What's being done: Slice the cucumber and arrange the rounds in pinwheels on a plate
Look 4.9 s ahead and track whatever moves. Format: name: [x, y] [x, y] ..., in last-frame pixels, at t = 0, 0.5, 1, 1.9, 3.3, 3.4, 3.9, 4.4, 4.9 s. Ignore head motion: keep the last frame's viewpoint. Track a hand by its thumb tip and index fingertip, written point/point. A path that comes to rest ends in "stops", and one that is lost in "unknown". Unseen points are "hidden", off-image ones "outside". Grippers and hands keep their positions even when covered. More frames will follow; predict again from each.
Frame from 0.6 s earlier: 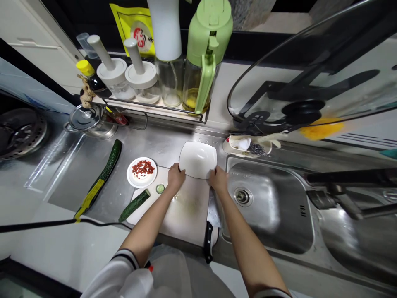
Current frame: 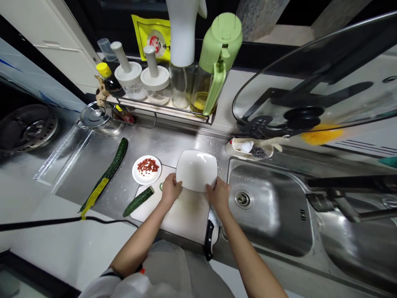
white squarish plate: [197, 171] [191, 194] stops
thin cucumber slice: hidden hidden hidden hidden [188, 200] [189, 200] [192, 197] [194, 185] [194, 181]
left hand: [180, 182]/[178, 179] [174, 206]/[173, 202] [174, 206]/[172, 202] [161, 188]/[163, 185] [189, 191]/[187, 205] [190, 192]/[188, 204] [193, 192]/[190, 192] [193, 179]/[195, 179] [192, 176]/[192, 173]
right hand: [210, 185]/[212, 182] [202, 210]/[211, 204] [201, 210]/[209, 207] [201, 211]/[210, 206] [193, 202]/[190, 203] [193, 202]/[190, 203] [195, 199]/[193, 201] [198, 187]/[197, 188] [197, 185]/[196, 186]

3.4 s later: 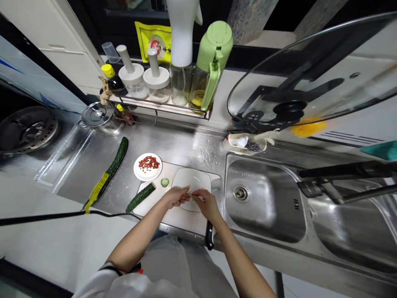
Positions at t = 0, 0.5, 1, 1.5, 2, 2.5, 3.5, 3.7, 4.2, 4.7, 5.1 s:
thin cucumber slice: [190, 194] [193, 191] [194, 180] [194, 177] stops
thin cucumber slice: hidden hidden hidden hidden hidden hidden hidden hidden [176, 186] [186, 194] [188, 194]
left hand: [191, 186]/[189, 197] [193, 185]/[191, 187] [193, 174]/[195, 174] [193, 172]/[192, 169] [193, 171]/[193, 171] [189, 171]/[191, 170] [162, 185]/[162, 181] [162, 185]/[163, 182] [172, 188]/[173, 187] [185, 192]/[186, 191] [188, 186]/[186, 196]
right hand: [194, 195]/[191, 196] [196, 192]/[194, 194] [198, 181]/[197, 182] [197, 179]/[196, 181] [197, 180]/[195, 181] [199, 180]/[196, 181] [195, 201]/[193, 202] [196, 202]/[192, 203] [191, 198]/[189, 195] [190, 192]/[189, 192] [192, 192]/[190, 194]

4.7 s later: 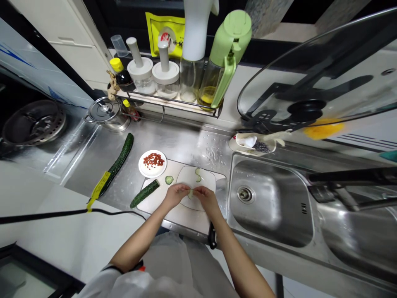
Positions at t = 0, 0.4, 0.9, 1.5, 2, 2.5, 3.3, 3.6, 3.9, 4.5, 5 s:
thin cucumber slice: [190, 193] [193, 193] [196, 192] [197, 186] [199, 176] stops
left hand: [190, 191]/[190, 190] [192, 185]/[191, 194] [197, 188]/[195, 185] [197, 183]/[195, 183] [194, 176]/[195, 177] [195, 176]/[196, 175] [195, 176]/[194, 171] [195, 176]/[196, 176] [195, 176]/[196, 176] [173, 179]/[174, 175] [168, 182]/[168, 180]
right hand: [195, 191]/[193, 191] [197, 191]/[195, 193] [198, 192]/[195, 192] [199, 187]/[198, 191] [204, 176]/[203, 181] [204, 173]/[203, 176] [203, 173]/[204, 175] [205, 173]/[206, 174] [206, 176]/[204, 176] [206, 186]/[203, 186] [202, 195]/[199, 195]

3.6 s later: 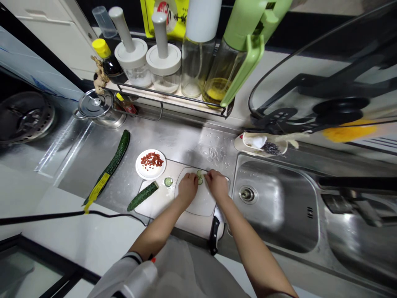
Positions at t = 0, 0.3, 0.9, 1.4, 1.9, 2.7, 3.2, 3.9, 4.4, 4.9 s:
thin cucumber slice: hidden hidden hidden hidden hidden hidden [171, 183] [191, 202] [196, 206] [204, 203]
left hand: [196, 178]/[197, 178] [196, 178]/[197, 178] [172, 182]/[173, 177] [167, 184]/[168, 182] [167, 183]/[168, 178] [167, 181]/[169, 179] [170, 188]/[170, 187] [189, 201]/[190, 201] [197, 193]/[197, 204] [202, 201]/[201, 197]
right hand: [207, 175]/[207, 176] [208, 178]/[205, 178] [208, 189]/[204, 189] [203, 200]/[200, 199] [203, 201]/[199, 201] [202, 202]/[198, 203] [198, 202]/[194, 202] [195, 201]/[192, 201] [199, 207]/[196, 205] [210, 205]/[207, 202]

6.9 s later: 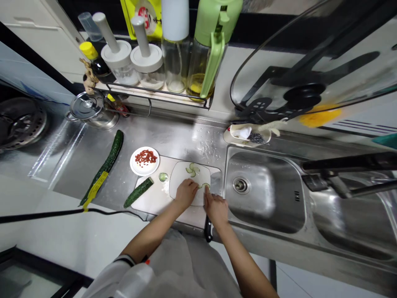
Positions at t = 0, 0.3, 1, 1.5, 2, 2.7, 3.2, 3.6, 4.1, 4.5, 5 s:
thin cucumber slice: hidden hidden hidden hidden hidden [188, 194] [193, 197] [197, 196] [203, 192] [203, 188] [204, 186]
left hand: [198, 187]/[198, 187] [198, 187]/[198, 186] [180, 183]/[183, 178] [162, 179]/[163, 177] [162, 178]/[163, 176] [187, 192]/[188, 191] [193, 189]/[191, 198] [198, 194]/[196, 190] [201, 186]/[200, 187] [201, 182]/[201, 183] [201, 181]/[201, 182]
right hand: [207, 196]/[207, 187] [205, 195]/[207, 186] [204, 195]/[204, 188] [200, 196]/[199, 191] [200, 198]/[198, 193] [192, 193]/[190, 190] [197, 196]/[195, 197] [200, 198]/[198, 198] [205, 195]/[205, 194] [207, 192]/[204, 191] [206, 191]/[203, 191]

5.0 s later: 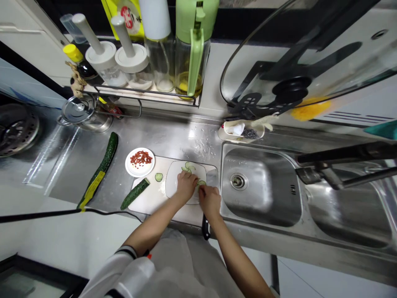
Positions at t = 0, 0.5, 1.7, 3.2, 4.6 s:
thin cucumber slice: hidden hidden hidden [163, 178] [185, 194]
left hand: [197, 179]/[197, 181] [197, 179]/[197, 176] [158, 178]/[159, 176] [160, 181]/[163, 178] [185, 190]/[185, 188]
right hand: [202, 189]/[200, 189] [201, 189]/[201, 188] [196, 195]/[194, 194] [193, 196]/[190, 195] [189, 197]/[187, 197]

